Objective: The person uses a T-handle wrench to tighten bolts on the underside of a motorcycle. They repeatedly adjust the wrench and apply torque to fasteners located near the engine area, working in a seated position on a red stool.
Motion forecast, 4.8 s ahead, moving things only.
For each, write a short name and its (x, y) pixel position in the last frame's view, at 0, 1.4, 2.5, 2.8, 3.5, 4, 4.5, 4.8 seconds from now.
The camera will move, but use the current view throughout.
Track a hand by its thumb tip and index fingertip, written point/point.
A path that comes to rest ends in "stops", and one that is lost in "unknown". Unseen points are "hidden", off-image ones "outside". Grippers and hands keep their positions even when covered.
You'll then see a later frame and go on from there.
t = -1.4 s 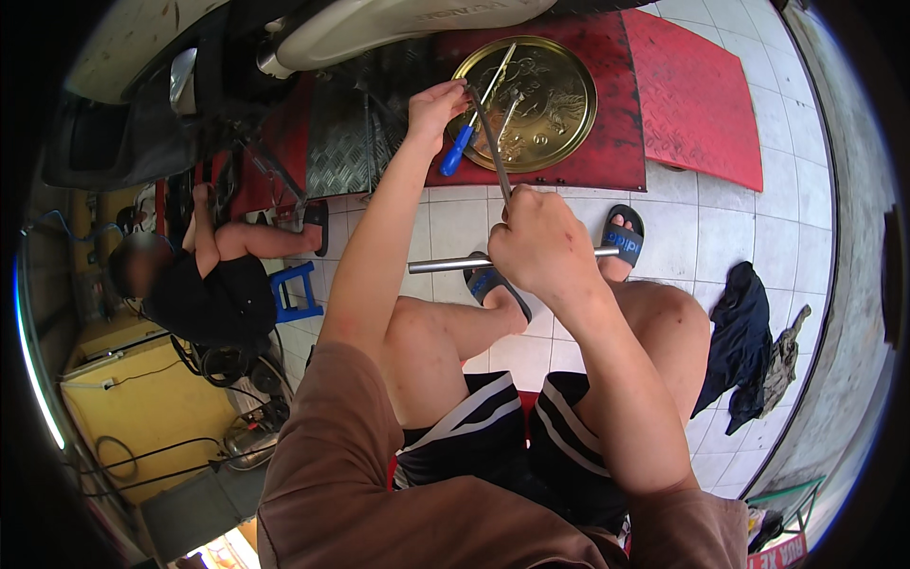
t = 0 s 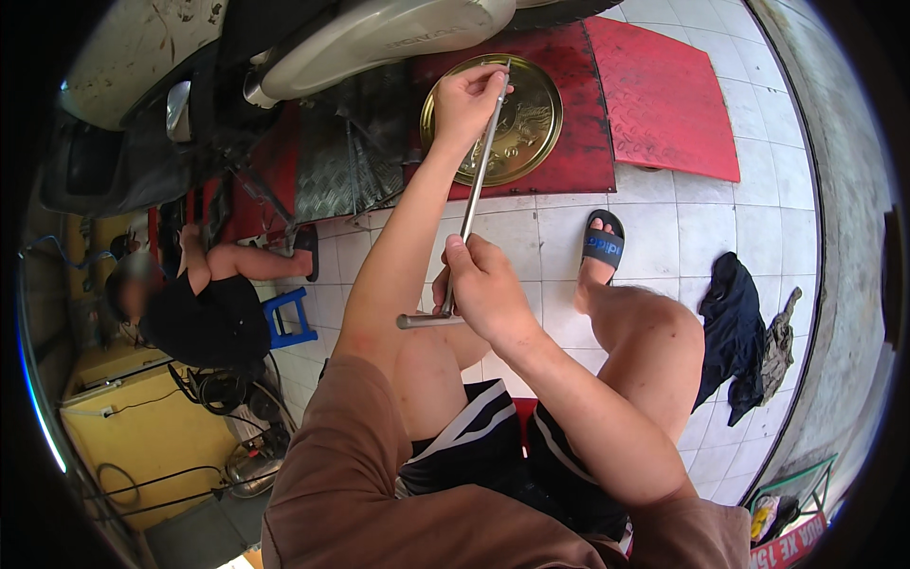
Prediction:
metal T-handle wrench: (475, 192) (515, 181) (492, 184) (483, 188) (487, 176) (465, 183) (461, 184) (464, 174)
left hand: (501, 76)/(507, 70) (500, 48)/(501, 38) (438, 253)/(436, 239) (552, 328)/(533, 282) (461, 268)/(489, 265) (480, 282)/(478, 256) (524, 322)/(484, 251) (499, 309)/(445, 242)
right hand: (449, 243)/(445, 265) (509, 220)/(499, 253) (492, 187)/(497, 212) (475, 183)/(477, 198) (485, 155)/(482, 171) (466, 235)/(482, 235) (455, 197)/(465, 204) (465, 180)/(479, 192)

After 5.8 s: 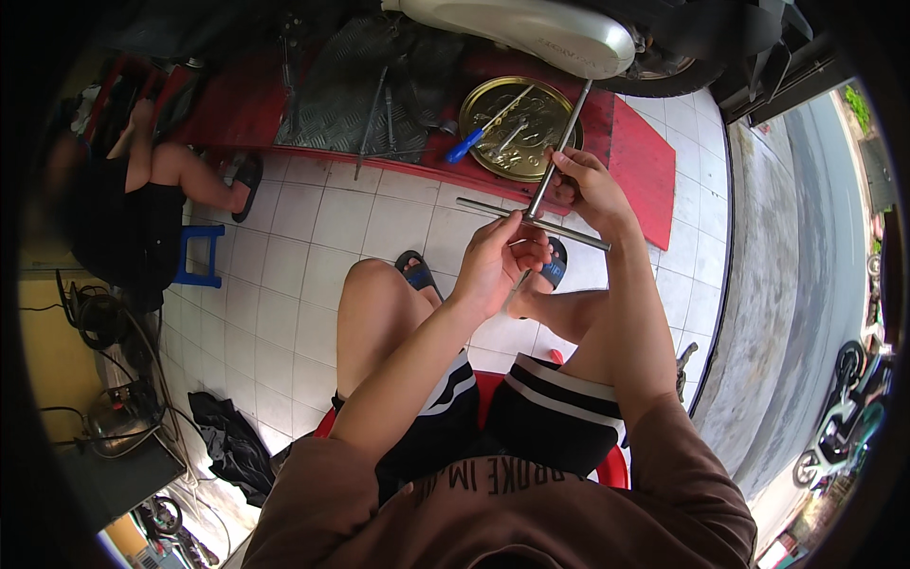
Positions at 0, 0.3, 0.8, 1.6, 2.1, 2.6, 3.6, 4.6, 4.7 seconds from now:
metal T-handle wrench: (556, 156) (553, 159) (553, 155) (554, 153) (559, 155) (554, 158) (564, 177) stops
left hand: (513, 212)/(540, 218) (524, 218)/(524, 212) (564, 265)/(558, 213) (571, 281)/(577, 220) (555, 261)/(547, 229) (523, 210)/(535, 219) (514, 251)/(486, 274) (532, 234)/(545, 246) (533, 234)/(546, 246)
right hand: (555, 150)/(553, 160) (531, 193)/(530, 194) (541, 167)/(541, 171) (550, 154)/(550, 163) (553, 151)/(552, 161) (549, 151)/(557, 166) (557, 160)/(553, 187) (552, 155)/(554, 174) (553, 154)/(554, 174)

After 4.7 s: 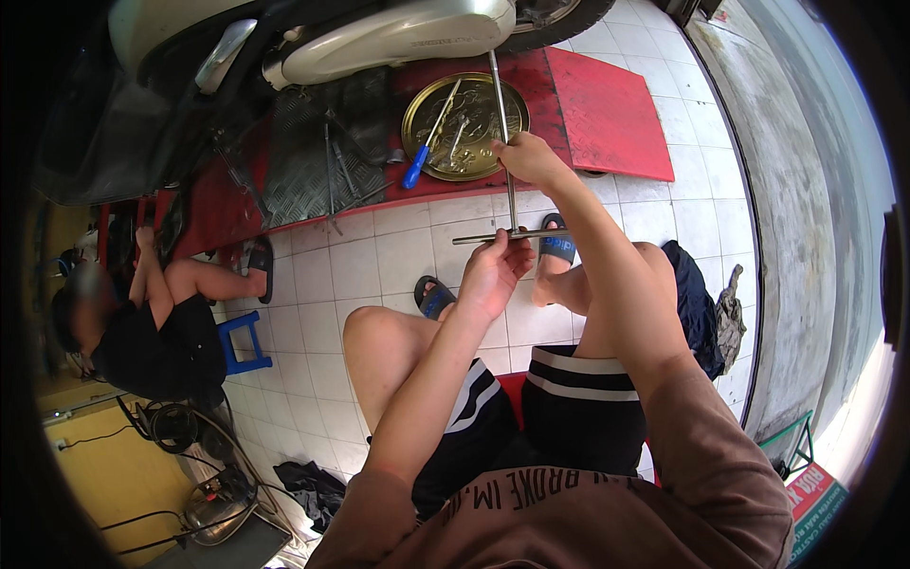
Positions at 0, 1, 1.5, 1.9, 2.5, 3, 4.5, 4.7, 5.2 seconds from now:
metal T-handle wrench: (508, 154) (506, 157) (510, 155) (501, 154) (497, 153) (514, 161) (483, 175) (512, 155) (503, 157)
left hand: (498, 228)/(518, 235) (499, 228)/(522, 232) (515, 226)/(534, 228) (500, 224)/(515, 228) (502, 218)/(513, 225) (522, 225)/(532, 233) (459, 221)/(428, 175) (510, 270)/(506, 219) (472, 200)/(477, 172)
right hand: (490, 142)/(504, 158) (492, 142)/(508, 153) (499, 160)/(513, 157) (515, 169)/(539, 184) (508, 164)/(523, 175) (503, 165)/(517, 176) (487, 162)/(484, 161) (506, 144)/(504, 144) (508, 133)/(499, 141)

